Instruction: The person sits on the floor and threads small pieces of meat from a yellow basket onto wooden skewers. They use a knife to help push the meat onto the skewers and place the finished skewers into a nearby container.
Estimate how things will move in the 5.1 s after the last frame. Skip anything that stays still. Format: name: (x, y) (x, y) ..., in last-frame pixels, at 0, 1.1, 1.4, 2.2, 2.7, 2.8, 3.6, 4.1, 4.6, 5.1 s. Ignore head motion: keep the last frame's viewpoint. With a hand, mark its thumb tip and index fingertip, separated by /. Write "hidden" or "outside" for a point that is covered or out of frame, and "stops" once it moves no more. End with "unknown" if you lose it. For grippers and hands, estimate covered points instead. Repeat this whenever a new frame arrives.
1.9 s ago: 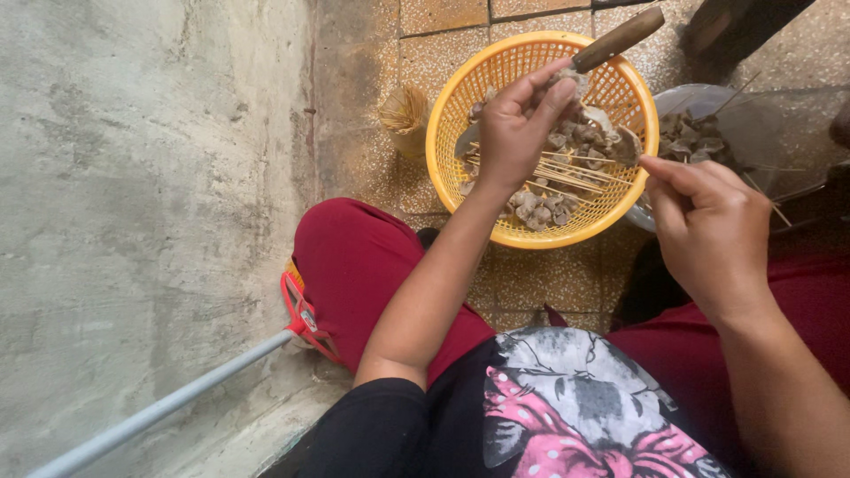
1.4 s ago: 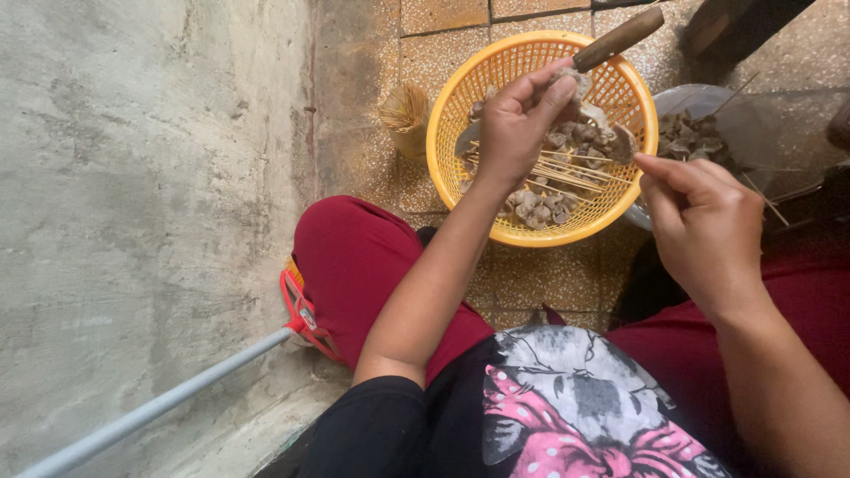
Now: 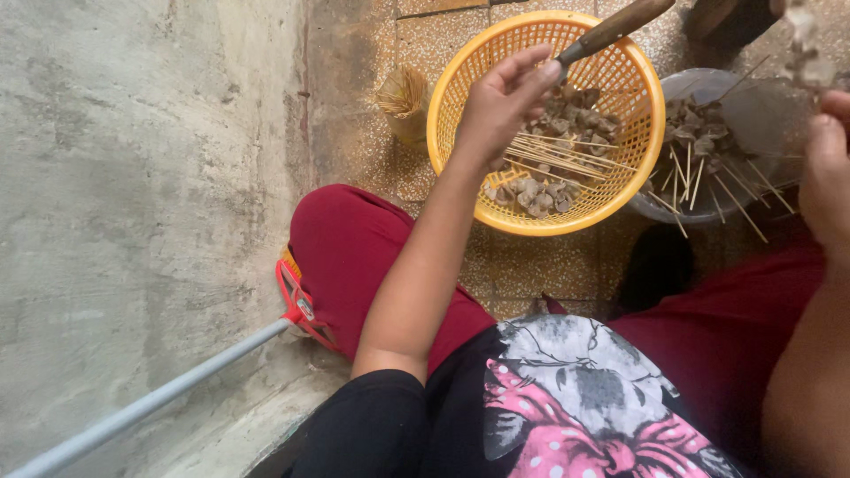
thin wooden skewer: hidden (565, 152) (599, 128) (595, 119) (596, 119) (594, 118) (607, 120) (609, 121) (611, 100) (643, 94)
round grey meat piece: hidden hidden hidden (516, 57) (544, 59) (542, 59) (572, 68) (586, 77) (628, 116) (658, 113)
left hand: (554, 74)/(551, 58) (544, 154)/(540, 146) (502, 191)/(500, 181) (513, 68)/(509, 45) (536, 71)/(536, 39) (539, 71)/(538, 38) (567, 81)/(570, 57) (579, 91)/(583, 67) (624, 127)/(629, 99) (547, 164)/(542, 163)
right hand: (808, 128)/(802, 114) (577, 173)/(574, 153) (629, 156)/(637, 158) (644, 173)/(634, 143) (647, 173)/(636, 145) (646, 176)/(635, 146) (647, 170)/(641, 150) (639, 169)/(635, 146) (644, 147)/(641, 140) (686, 140)/(681, 131)

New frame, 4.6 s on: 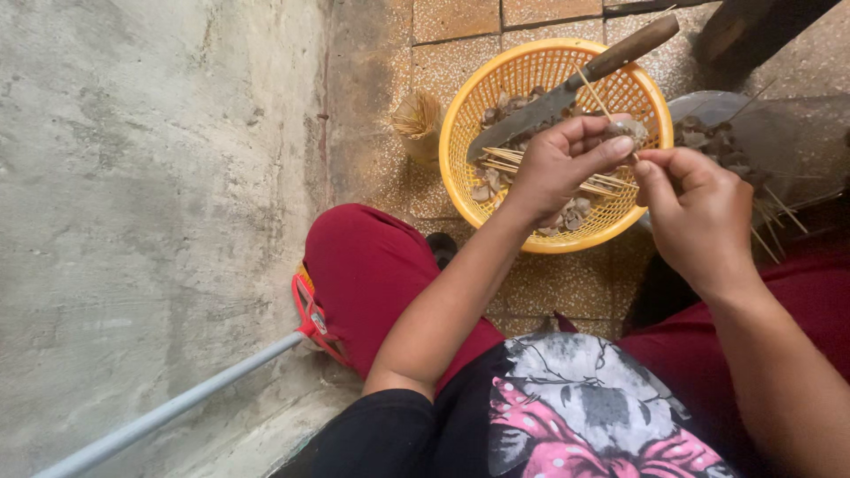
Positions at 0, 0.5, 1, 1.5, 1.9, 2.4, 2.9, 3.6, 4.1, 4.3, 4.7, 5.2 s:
thin wooden skewer: (610, 118) (640, 113) (764, 75) (821, 113) (849, 101) (663, 98) (605, 138) (593, 141) (606, 143) (602, 143) stops
round grey meat piece: (627, 134) (655, 132) (758, 96) (817, 79) outside (674, 119) (618, 142) (613, 150) (629, 155) (624, 154) stops
curled grey-brown meat piece: hidden hidden hidden hidden hidden (593, 129) (561, 140) (547, 121) (542, 109) (541, 108) (545, 110) (557, 111)
left hand: (623, 144)/(628, 117) (550, 179)/(546, 178) (571, 216)/(565, 212) (564, 171)/(575, 167) (598, 144)/(602, 150) (595, 138)/(594, 135) (555, 141)/(556, 136) (544, 117)/(543, 108) (540, 114)/(538, 100) (539, 113)/(537, 100) (544, 119)/(543, 106) (551, 115)/(553, 103)
right hand: (643, 164)/(640, 157) (684, 158)/(679, 149) (776, 141)/(771, 121) (827, 140)/(826, 117) (844, 129)/(839, 101) (712, 153)/(701, 135) (667, 174)/(652, 157) (648, 183)/(640, 161) (663, 185)/(658, 162) (659, 187)/(652, 162) (658, 186)/(648, 163) (647, 183)/(639, 163)

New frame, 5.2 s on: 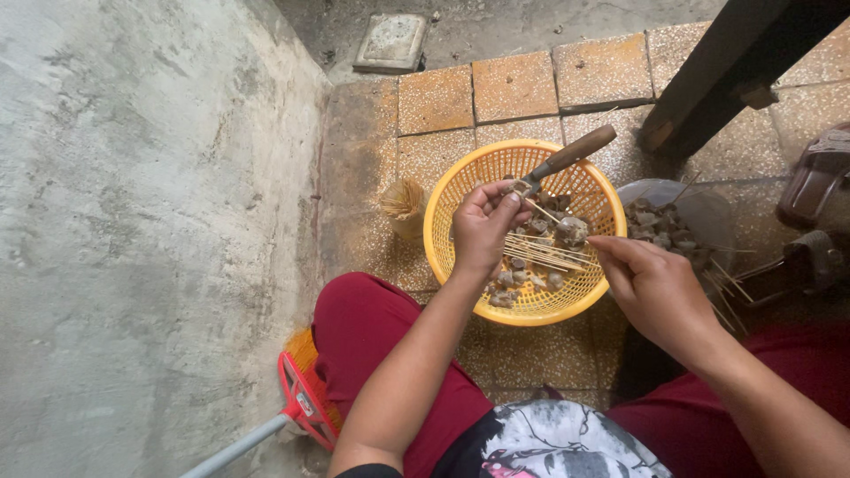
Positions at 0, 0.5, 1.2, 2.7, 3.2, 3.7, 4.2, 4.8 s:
thin wooden skewer: (554, 219) (554, 217) (559, 219) (555, 215) (552, 216) (577, 205) (546, 231) (564, 214)
round grey meat piece: (572, 231) (573, 229) (576, 230) (576, 221) (569, 222) (590, 217) (568, 235) (583, 219)
curled grey-brown meat piece: (519, 191) (511, 189) (522, 190) (548, 210) (538, 205) (566, 195) (534, 225) (550, 211)
left hand: (514, 195)/(515, 185) (504, 193)/(508, 180) (516, 197)/(515, 183) (543, 215)/(545, 202) (544, 212)/(549, 201) (521, 220)/(520, 214) (556, 229)/(564, 219) (500, 269)/(513, 263)
right hand: (599, 258)/(592, 239) (604, 256)/(595, 235) (607, 259)/(599, 237) (598, 251)/(599, 240) (595, 254)/(595, 242) (625, 237)/(626, 226) (595, 259)/(596, 247) (614, 247)/(613, 232)

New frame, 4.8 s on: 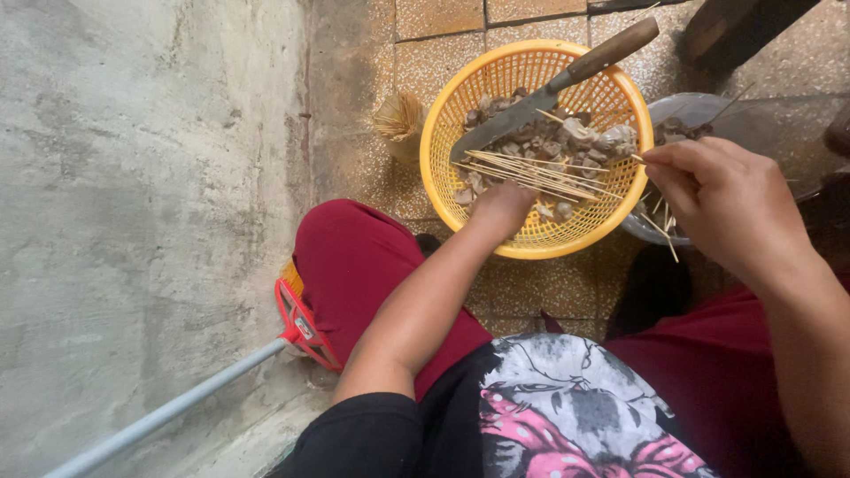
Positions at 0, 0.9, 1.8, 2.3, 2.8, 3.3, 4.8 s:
thin wooden skewer: (595, 135) (591, 135) (580, 138) (578, 134) (579, 130) (584, 131) (599, 131)
round grey meat piece: (618, 141) (611, 139) (597, 148) (592, 149) (594, 142) (599, 143) (613, 144)
curled grey-brown meat piece: (579, 131) (576, 129) (569, 127) (568, 123) (568, 117) (573, 120) (586, 119)
pale grey meat piece: hidden (543, 159) (524, 90) (537, 92) (538, 85) (545, 89) (558, 92)
left hand: (514, 206)/(529, 200) (544, 168)/(543, 166) (523, 98)/(515, 91) (534, 97)/(526, 89) (533, 94)/(527, 66) (540, 95)/(540, 71) (579, 122)/(536, 76)
right hand: (650, 173)/(652, 155) (645, 166)/(649, 153) (624, 179)/(624, 165) (617, 178)/(617, 162) (619, 174)/(617, 156) (624, 173)/(622, 158) (644, 171)/(643, 159)

